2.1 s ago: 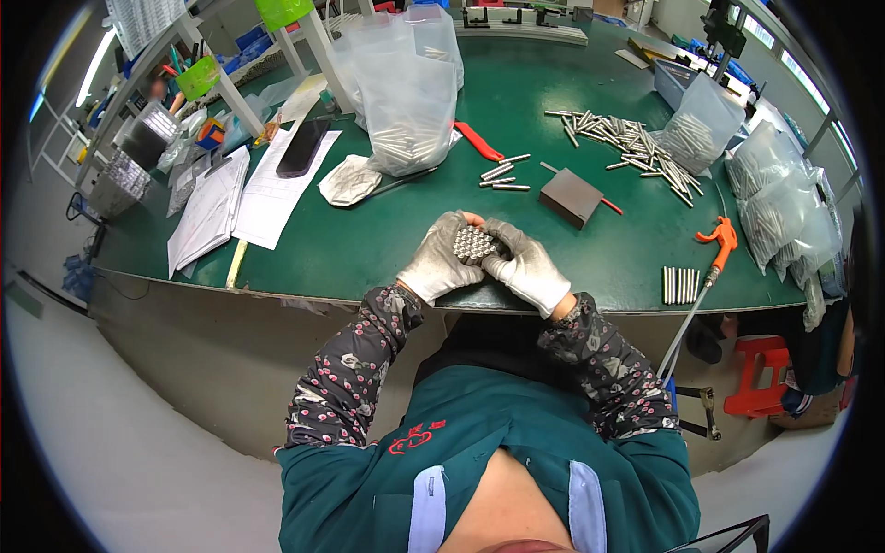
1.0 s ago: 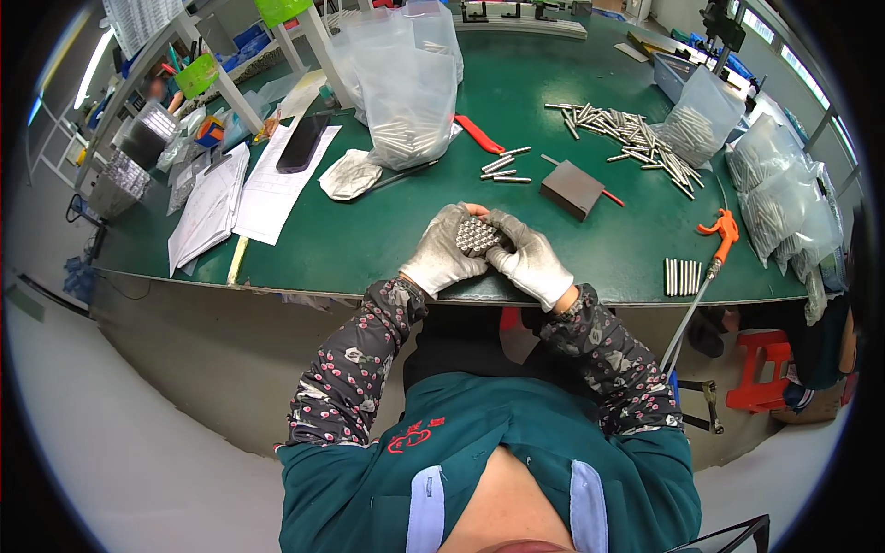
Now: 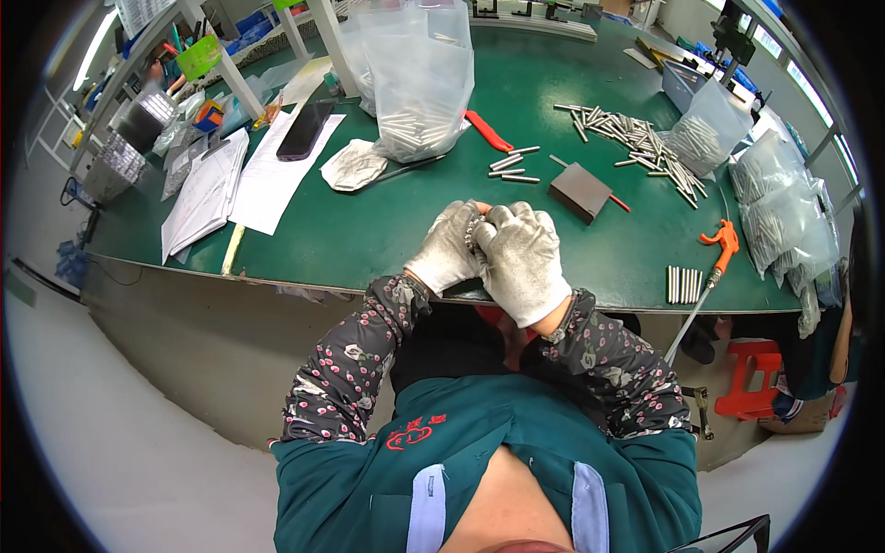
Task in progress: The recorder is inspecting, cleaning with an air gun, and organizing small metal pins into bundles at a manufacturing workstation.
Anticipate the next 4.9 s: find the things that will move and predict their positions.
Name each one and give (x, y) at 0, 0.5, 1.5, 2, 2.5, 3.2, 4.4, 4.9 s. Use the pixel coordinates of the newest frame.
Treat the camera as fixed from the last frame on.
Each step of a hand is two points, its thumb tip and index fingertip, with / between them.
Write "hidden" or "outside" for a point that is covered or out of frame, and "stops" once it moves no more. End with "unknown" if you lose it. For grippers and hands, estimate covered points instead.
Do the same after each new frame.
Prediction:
bundle of metal pins: (474, 235) (479, 235) (472, 246) (490, 259) (489, 259) (504, 237) (494, 228) (491, 228)
single metal pin: hidden hidden (516, 200) (516, 200) (508, 207) (515, 182) stops
left hand: (497, 251)/(490, 216) (499, 253)/(490, 216) (483, 274)/(473, 228) (497, 285)/(493, 249) (494, 286)/(491, 247) (519, 262)/(507, 226) (514, 256)/(507, 194) (510, 259)/(497, 186)
right hand: (485, 251)/(483, 231) (495, 240)/(498, 231) (509, 242)/(505, 219) (512, 270)/(507, 247) (525, 215)/(517, 201) (529, 245)/(518, 220) (522, 235)/(510, 212) (519, 236)/(507, 218)

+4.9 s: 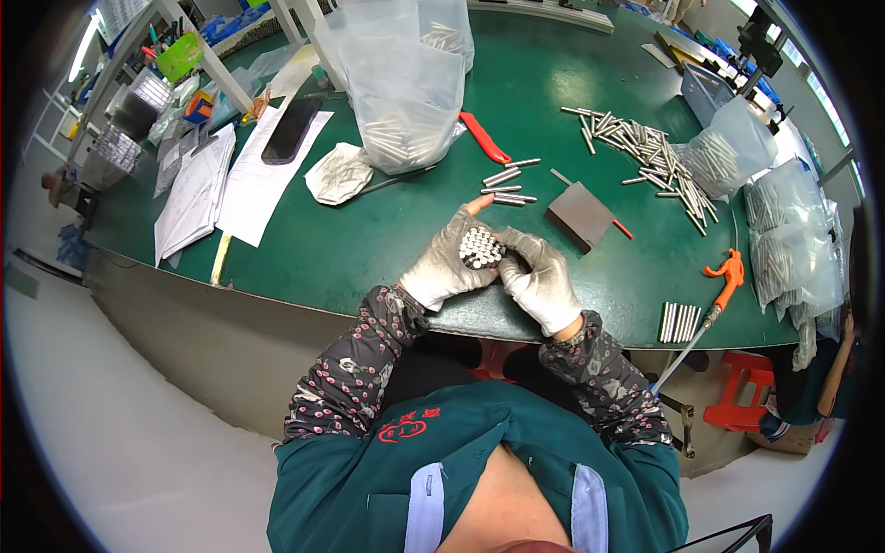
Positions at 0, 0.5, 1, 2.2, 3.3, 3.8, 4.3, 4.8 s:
bundle of metal pins: (480, 247) (495, 243) (495, 239) (495, 233) (498, 236) stops
left hand: (498, 281)/(490, 200) (515, 276)/(508, 195) (515, 272)/(508, 212) (520, 268)/(508, 194) (515, 266)/(509, 191) (518, 268)/(506, 185) (521, 271)/(502, 183) (525, 264)/(505, 178)
right hand: (509, 259)/(498, 238) (520, 253)/(512, 232) (518, 249)/(512, 228) (519, 246)/(513, 226) (519, 245)/(517, 229) (518, 249)/(515, 232) (503, 231)/(500, 219) (514, 228)/(510, 211)

